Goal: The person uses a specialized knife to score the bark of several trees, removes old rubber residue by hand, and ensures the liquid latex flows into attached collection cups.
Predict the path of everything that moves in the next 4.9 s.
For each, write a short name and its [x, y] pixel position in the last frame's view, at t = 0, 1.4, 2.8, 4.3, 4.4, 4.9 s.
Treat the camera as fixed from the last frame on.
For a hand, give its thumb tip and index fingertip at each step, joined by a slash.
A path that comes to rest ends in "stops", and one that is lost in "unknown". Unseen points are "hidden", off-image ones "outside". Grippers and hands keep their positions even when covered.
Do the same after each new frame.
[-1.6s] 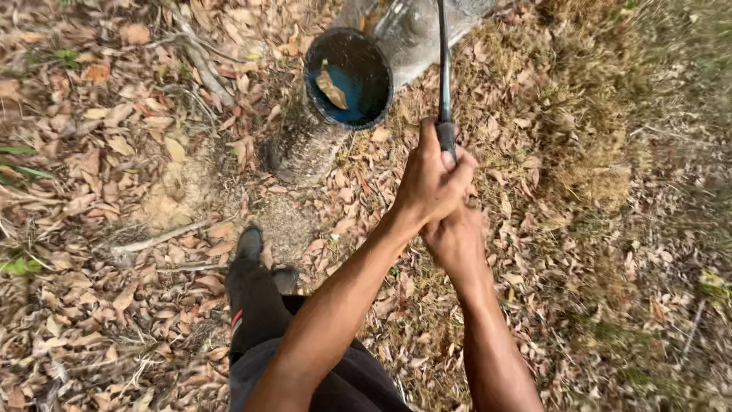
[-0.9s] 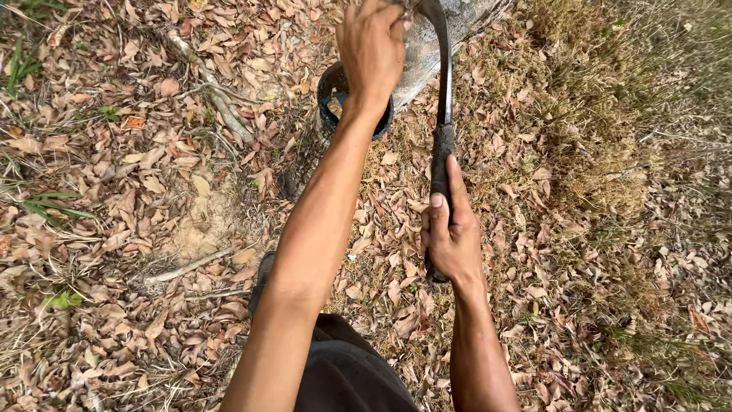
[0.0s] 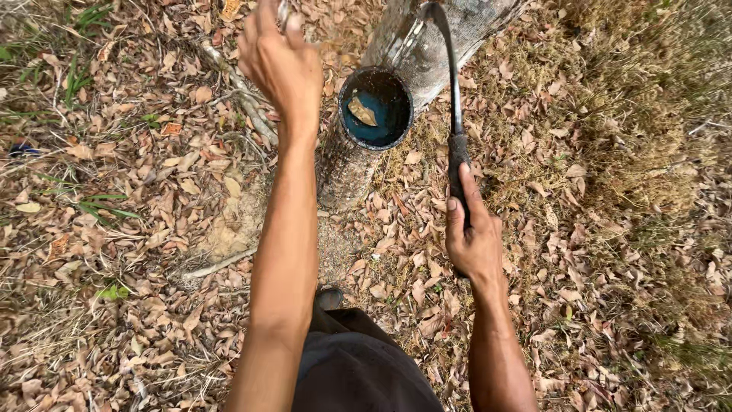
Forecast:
curved tapping knife with black handle: [457, 140] [472, 110] outside outside outside outside
left hand: [297, 30]/[272, 1] [348, 119]/[336, 70] outside outside outside outside
right hand: [453, 200]/[464, 167] [415, 130]/[474, 124] outside outside outside outside

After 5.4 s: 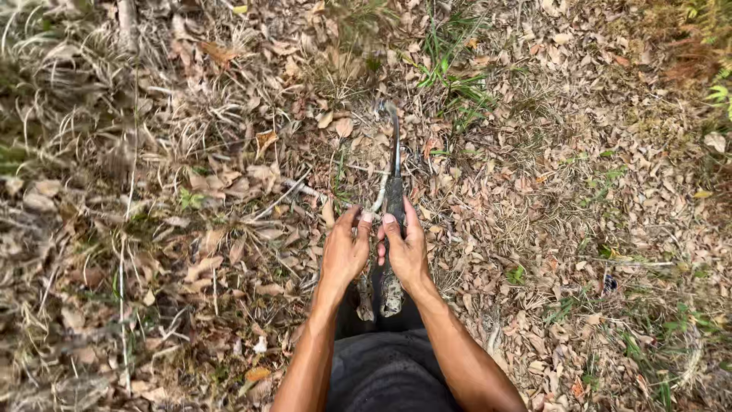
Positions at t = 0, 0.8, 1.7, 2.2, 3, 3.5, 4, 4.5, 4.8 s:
curved tapping knife with black handle: [395, 192] outside outside outside outside outside outside outside outside
left hand: [365, 220]/[356, 207] outside outside outside outside outside outside outside outside
right hand: [387, 220]/[399, 196] outside outside outside outside outside outside outside outside

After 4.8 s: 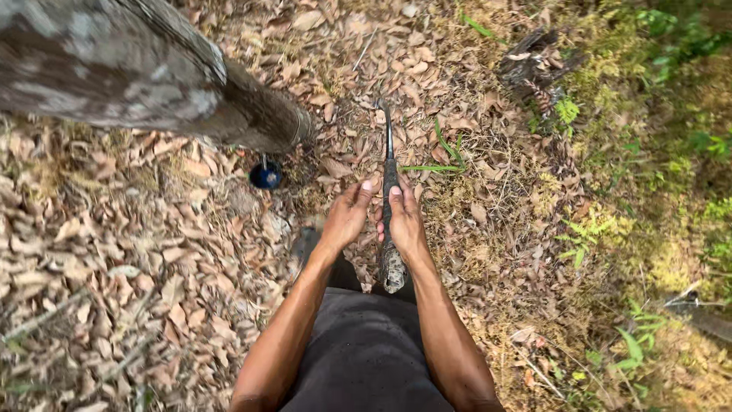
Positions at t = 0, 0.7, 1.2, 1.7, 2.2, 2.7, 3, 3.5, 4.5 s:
curved tapping knife with black handle: [390, 174] [379, 202] [353, 225] [357, 198] [259, 202] [23, 254] hidden hidden hidden
left hand: [368, 185]/[364, 179] [384, 208]/[389, 211] [354, 231]/[364, 229] [349, 207]/[358, 204] [307, 227]/[297, 192] [106, 316]/[105, 233] unknown
right hand: [393, 191]/[394, 177] [394, 217]/[384, 210] [371, 253]/[364, 223] [368, 236]/[373, 200] [329, 240]/[316, 200] [257, 292]/[202, 221] unknown

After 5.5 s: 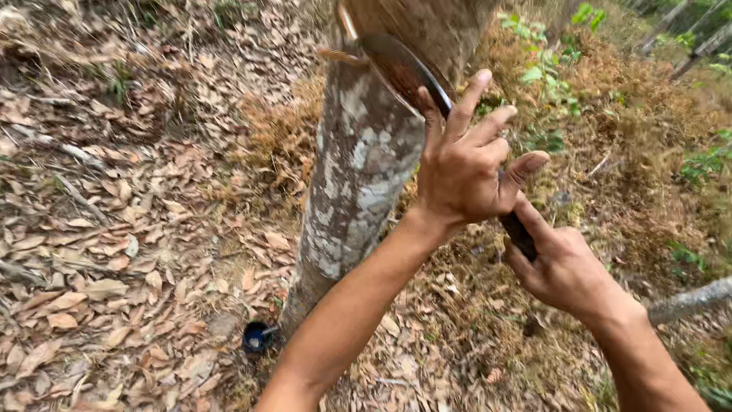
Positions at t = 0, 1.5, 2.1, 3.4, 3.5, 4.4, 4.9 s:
curved tapping knife with black handle: [478, 160] [484, 144] [492, 131] [457, 114] [445, 117] [427, 102] [448, 108]
left hand: [552, 168]/[498, 163] [565, 152]/[507, 142] [559, 134]/[503, 131] [503, 101]/[451, 103] [500, 99]/[449, 104] [474, 78]/[430, 96] [479, 81]/[430, 101]
right hand: [515, 252]/[515, 193] [519, 207]/[507, 158] [513, 179]/[501, 143] [474, 145]/[457, 114] [468, 140]/[447, 113] [442, 117]/[422, 100] [449, 127]/[436, 110]

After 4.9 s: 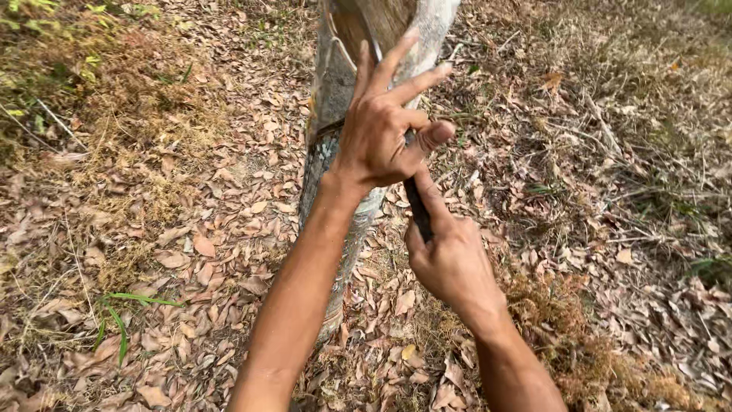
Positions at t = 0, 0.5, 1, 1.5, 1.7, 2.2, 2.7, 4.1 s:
curved tapping knife with black handle: [401, 128] [390, 126] [426, 140] [428, 146] [415, 140] [430, 145] [432, 148] [419, 146]
left hand: [445, 134]/[427, 137] [420, 140]/[403, 150] [479, 160]/[447, 157] [490, 156]/[446, 161] [475, 151]/[432, 160] [492, 147]/[448, 156] [498, 144]/[449, 138] [450, 155]/[422, 142]
right hand: [421, 228]/[427, 167] [406, 229]/[415, 167] [462, 237]/[462, 191] [464, 234]/[459, 184] [450, 232]/[446, 179] [468, 221]/[456, 180] [474, 222]/[461, 182] [454, 217]/[447, 204]

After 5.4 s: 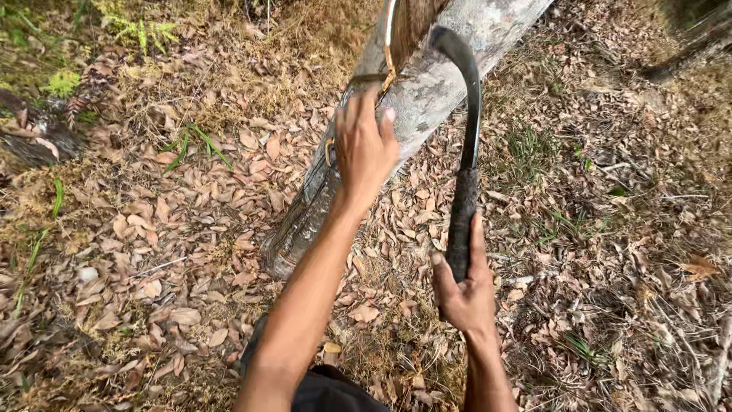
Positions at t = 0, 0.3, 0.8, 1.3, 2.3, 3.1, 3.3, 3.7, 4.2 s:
curved tapping knife with black handle: [467, 177] [444, 167] [424, 188] [391, 194] [343, 204] outside outside outside outside
thin strip of bark and dried rubber: [381, 88] [383, 90] [355, 107] hidden hidden hidden hidden hidden hidden
left hand: [389, 123]/[378, 101] [384, 100]/[384, 88] [343, 112]/[345, 103] [260, 188]/[243, 164] [313, 216]/[294, 205] outside outside outside outside
right hand: [437, 259]/[477, 215] [429, 248]/[457, 210] [428, 253]/[439, 221] [388, 251]/[416, 217] [345, 212]/[330, 208] outside outside outside outside

